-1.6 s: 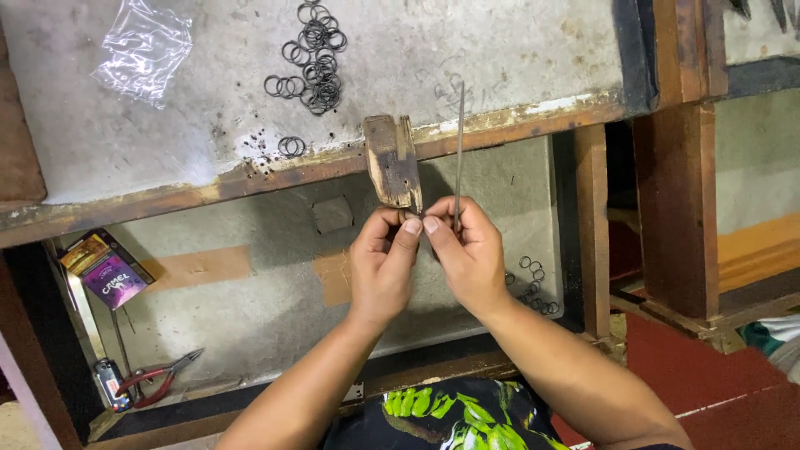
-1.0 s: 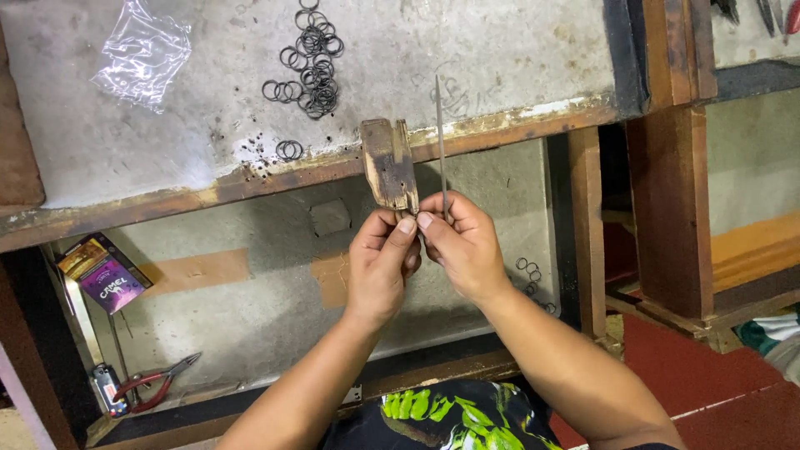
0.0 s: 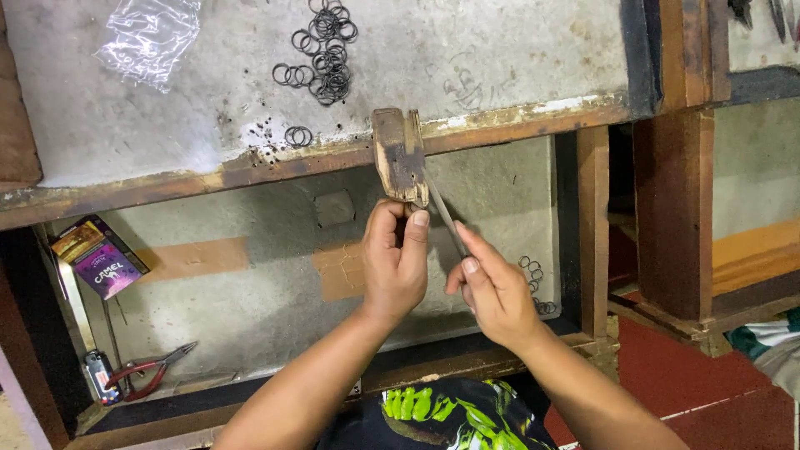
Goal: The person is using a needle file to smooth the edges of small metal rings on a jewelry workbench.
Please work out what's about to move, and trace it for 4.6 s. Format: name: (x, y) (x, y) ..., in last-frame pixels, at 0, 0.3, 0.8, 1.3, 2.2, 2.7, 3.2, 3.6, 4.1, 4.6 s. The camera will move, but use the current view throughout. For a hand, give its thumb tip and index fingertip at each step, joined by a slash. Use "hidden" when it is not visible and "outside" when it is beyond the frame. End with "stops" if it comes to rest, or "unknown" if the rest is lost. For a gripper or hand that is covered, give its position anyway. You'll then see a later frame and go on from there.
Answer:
metal needle file: (445, 216) (447, 237) (446, 232) (452, 228) (452, 148) (449, 149) (443, 153) (465, 167) (459, 170) (431, 189)
right hand: (472, 265)/(456, 227) (469, 283)/(457, 243) (465, 278)/(454, 240) (472, 263)/(461, 225) (435, 205)/(429, 196) (435, 204)/(429, 195) (434, 207)/(425, 200) (438, 213)/(435, 202) (435, 218)/(428, 205) (445, 241)/(436, 211)

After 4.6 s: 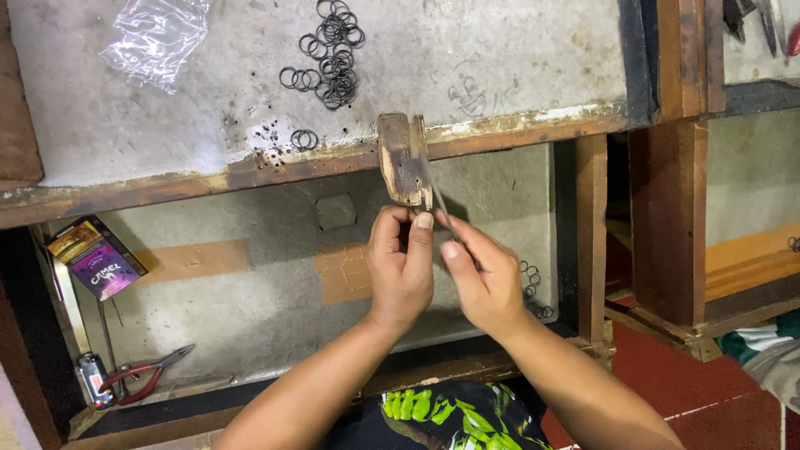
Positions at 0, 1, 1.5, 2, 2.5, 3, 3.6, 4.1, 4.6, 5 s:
metal needle file: (436, 194) (451, 225) (451, 227) (449, 223) (454, 214) (454, 226) (468, 224) (457, 219) (453, 223) (442, 215)
right hand: (449, 245)/(440, 216) (477, 258)/(460, 227) (473, 260)/(458, 227) (476, 256)/(459, 225) (481, 252)/(471, 217) (479, 260)/(468, 231) (494, 257)/(482, 230) (482, 253)/(465, 226) (475, 254)/(459, 226) (463, 248)/(451, 217)

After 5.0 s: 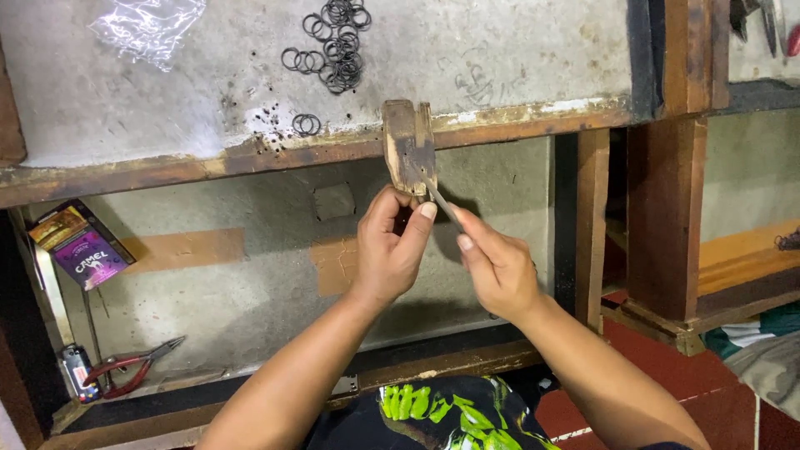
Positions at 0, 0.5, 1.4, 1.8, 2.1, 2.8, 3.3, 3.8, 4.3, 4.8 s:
metal needle file: (444, 206) (440, 201) (429, 184) (436, 195) (430, 180) (474, 182) (474, 205) (469, 179) (449, 170) (439, 179)
small dark metal ring: (425, 201) (425, 201) (424, 200) (425, 200) (425, 199) (446, 225) (447, 229) (435, 214) (431, 205) (433, 204)
left hand: (427, 205)/(418, 217) (428, 205)/(417, 219) (428, 204)/(417, 216) (428, 203)/(418, 217) (426, 203)/(419, 217) (439, 227)/(445, 234) (437, 227)/(444, 222) (430, 220)/(434, 218) (423, 205)/(422, 216) (430, 201)/(432, 201)
right hand: (465, 239)/(453, 208) (462, 236)/(449, 206) (459, 227)/(443, 195) (461, 232)/(446, 200) (460, 226)/(445, 193) (451, 223)/(442, 193) (457, 231)/(453, 221) (467, 211)/(449, 203) (441, 207)/(437, 198) (458, 199)/(445, 193)

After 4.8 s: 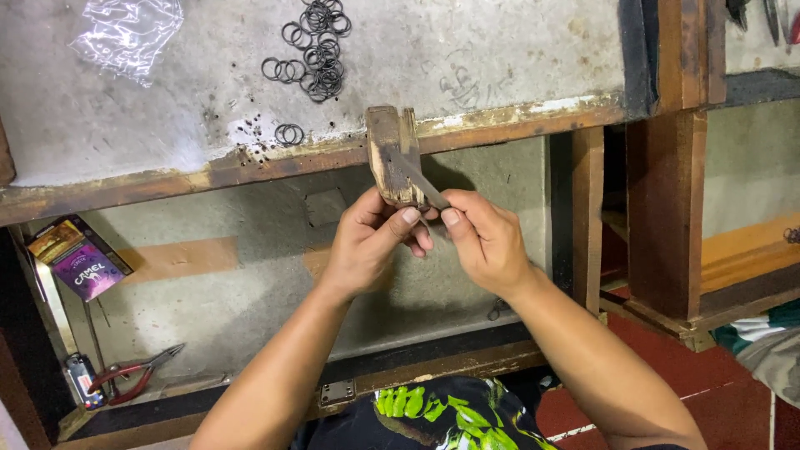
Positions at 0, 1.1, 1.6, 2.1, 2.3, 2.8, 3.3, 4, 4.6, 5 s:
metal needle file: (425, 186) (420, 198) (425, 239) (419, 320) (434, 341) (436, 350) (435, 198) (419, 197) (397, 197) (440, 201)
small dark metal ring: (420, 211) (416, 210) (421, 248) (433, 271) (441, 276) (441, 270) (412, 212) (415, 206) stops
left hand: (416, 209)/(419, 209) (413, 209)/(413, 200) (419, 242)/(417, 237) (430, 264)/(429, 266) (437, 269)/(435, 271) (432, 264)/(432, 268) (407, 218)/(406, 217) (413, 206)/(416, 205) stops
right hand: (445, 207)/(431, 200) (425, 207)/(430, 203) (414, 248)/(424, 242) (429, 272)/(435, 278) (433, 276)/(443, 285) (434, 271)/(441, 284) (456, 212)/(455, 211) (454, 201)/(450, 201) (440, 205)/(436, 202) (473, 211)/(471, 211)

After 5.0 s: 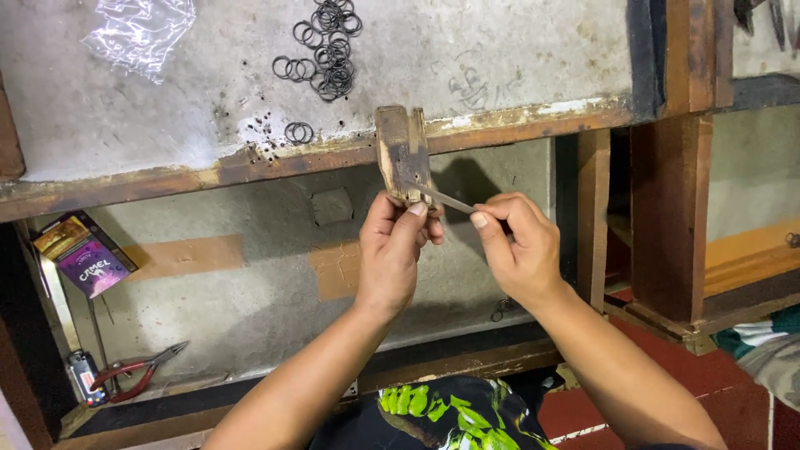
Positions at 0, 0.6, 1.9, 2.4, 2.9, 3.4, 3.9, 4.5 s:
metal needle file: (448, 201) (440, 202) (411, 197) (423, 199) (434, 201) (410, 195) (445, 196) (418, 197)
right hand: (480, 212)/(478, 211) (474, 213)/(473, 215) (452, 202)/(438, 191) (458, 203)/(450, 199) (470, 205)/(461, 201) (454, 201)/(442, 195) (477, 204)/(466, 198) (456, 205)/(448, 199)

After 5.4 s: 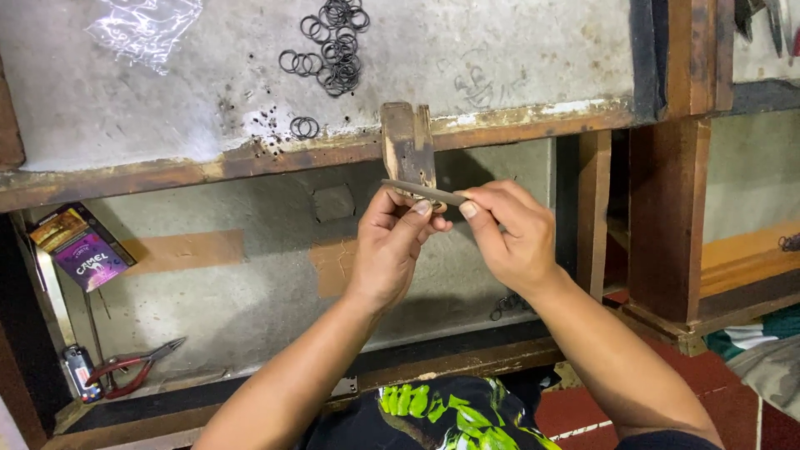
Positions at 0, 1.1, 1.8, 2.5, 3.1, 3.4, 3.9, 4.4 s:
metal needle file: (430, 194) (423, 194) (414, 190) (413, 189) (474, 197) (540, 287) (567, 315) (586, 367)
small dark metal ring: (429, 202) (428, 203) (428, 204) (429, 203) (452, 249) (492, 317) (494, 355) (498, 399)
left hand: (425, 204)/(423, 202) (424, 203)/(422, 201) (425, 203)/(423, 201) (426, 204)/(422, 203) (436, 246)/(438, 243) (478, 330)/(482, 322) (479, 372)/(480, 354) (479, 413)/(487, 396)
right hand: (467, 200)/(458, 194) (459, 200)/(450, 196) (453, 197)/(445, 195) (451, 195)/(441, 195) (464, 238)/(463, 216) (503, 318)/(496, 302) (513, 356)/(494, 340) (516, 398)/(503, 380)

